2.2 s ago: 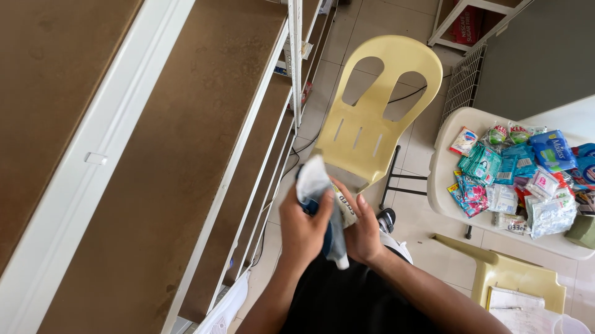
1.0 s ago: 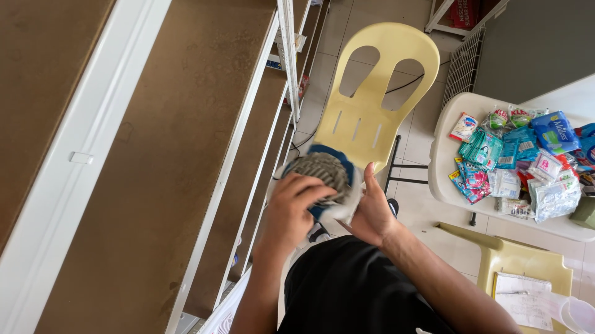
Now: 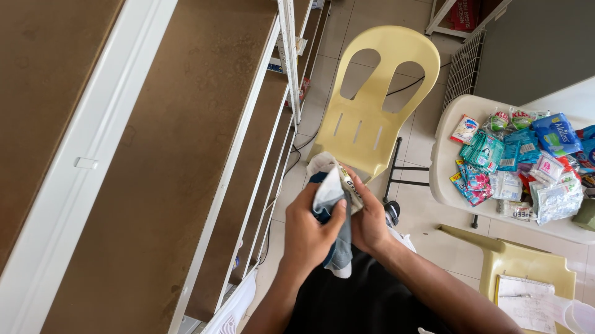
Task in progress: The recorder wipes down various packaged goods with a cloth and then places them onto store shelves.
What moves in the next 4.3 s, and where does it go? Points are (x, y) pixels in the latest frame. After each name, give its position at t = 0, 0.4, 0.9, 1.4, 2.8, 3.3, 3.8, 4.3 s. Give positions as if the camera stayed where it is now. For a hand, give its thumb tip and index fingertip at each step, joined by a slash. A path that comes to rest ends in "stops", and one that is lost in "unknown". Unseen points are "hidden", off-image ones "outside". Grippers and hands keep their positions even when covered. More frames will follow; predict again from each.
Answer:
blue, grey and white striped cloth: (329, 204) (325, 207) (318, 199) (320, 173) (315, 175) (307, 170) (293, 196) (256, 189)
white Speed detergent bar packet: (350, 189) (343, 184) (340, 189) (348, 197) (342, 206) (332, 216) (332, 213) (339, 195)
left hand: (345, 202)/(331, 194) (336, 195)/(324, 196) (327, 187)/(315, 189) (336, 186)/(330, 182) (318, 199)/(324, 186) (315, 190)/(320, 180) (289, 182)/(295, 190) (277, 189)/(270, 195)
right hand: (359, 178)/(339, 164) (368, 182)/(347, 160) (364, 189)/(345, 165) (372, 184)/(340, 165) (359, 220)/(333, 177) (348, 233)/(325, 189) (367, 228)/(322, 188) (330, 206)/(336, 187)

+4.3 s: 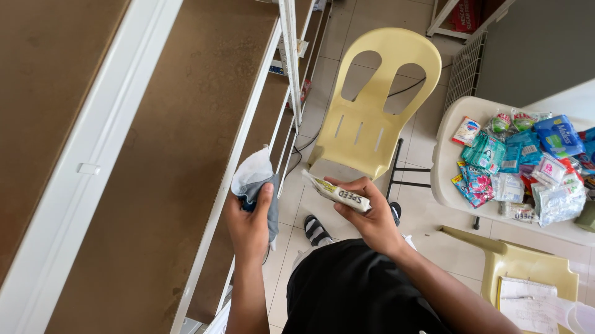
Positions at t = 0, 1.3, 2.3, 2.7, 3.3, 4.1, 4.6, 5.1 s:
blue, grey and white striped cloth: (258, 188) (292, 170) (310, 176) (310, 184) (299, 196) (319, 218) (351, 169) (415, 169)
white Speed detergent bar packet: (340, 194) (334, 206) (342, 204) (343, 197) (335, 187) (338, 197) (370, 201) (422, 193)
left hand: (278, 189)/(271, 194) (309, 196)/(307, 180) (322, 201)/(322, 185) (319, 198)/(311, 191) (306, 191)/(302, 188) (335, 193)/(325, 189) (366, 185)/(357, 177) (430, 200)/(430, 179)
right hand: (332, 206)/(338, 187) (328, 210)/(327, 199) (334, 212)/(334, 201) (333, 208)/(337, 192) (348, 186)/(340, 167) (342, 212)/(332, 184) (360, 206)/(351, 187) (415, 204)/(404, 179)

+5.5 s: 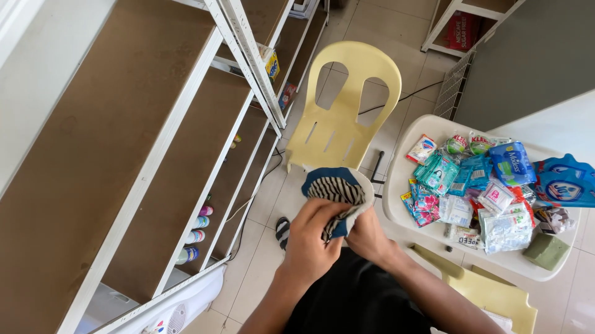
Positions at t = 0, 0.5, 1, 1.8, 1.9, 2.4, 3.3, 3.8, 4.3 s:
blue, grey and white striped cloth: (338, 194) (325, 177) (314, 171) (303, 170) (287, 176) (319, 169) (310, 216) (318, 181) (322, 185)
white Speed detergent bar packet: (334, 209) (346, 211) (341, 198) (337, 205) (336, 197) (344, 193) (323, 187) (339, 195) (341, 202)
left hand: (344, 214)/(345, 207) (332, 204)/(337, 192) (317, 182)/(316, 174) (302, 180)/(297, 171) (297, 178)/(291, 172) (330, 193)/(329, 177) (323, 194)/(311, 197) (334, 193)/(323, 186) (338, 202)/(332, 190)
right hand: (339, 215)/(326, 199) (334, 206)/(333, 200) (336, 213)/(332, 189) (349, 221)/(333, 187) (356, 207)/(333, 181) (368, 175)/(334, 171) (338, 203)/(330, 167) (334, 188)/(330, 163) (342, 189)/(329, 164)

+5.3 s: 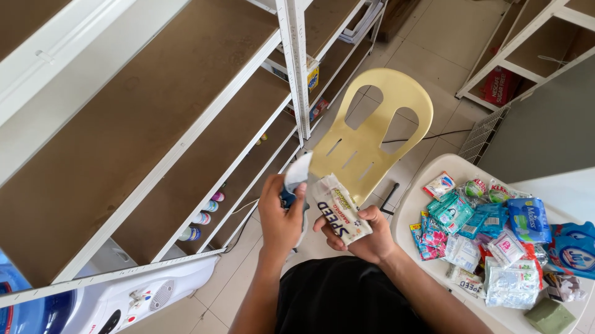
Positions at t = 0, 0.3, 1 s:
blue, grey and white striped cloth: (296, 186) (286, 209) (199, 206)
white Speed detergent bar packet: (340, 210) (321, 212) (233, 203)
left hand: (302, 185)/(297, 182) (293, 188)/(287, 201) (218, 186)/(215, 195)
right hand: (368, 216)/(322, 210) (348, 211)/(303, 204) (236, 215)/(230, 188)

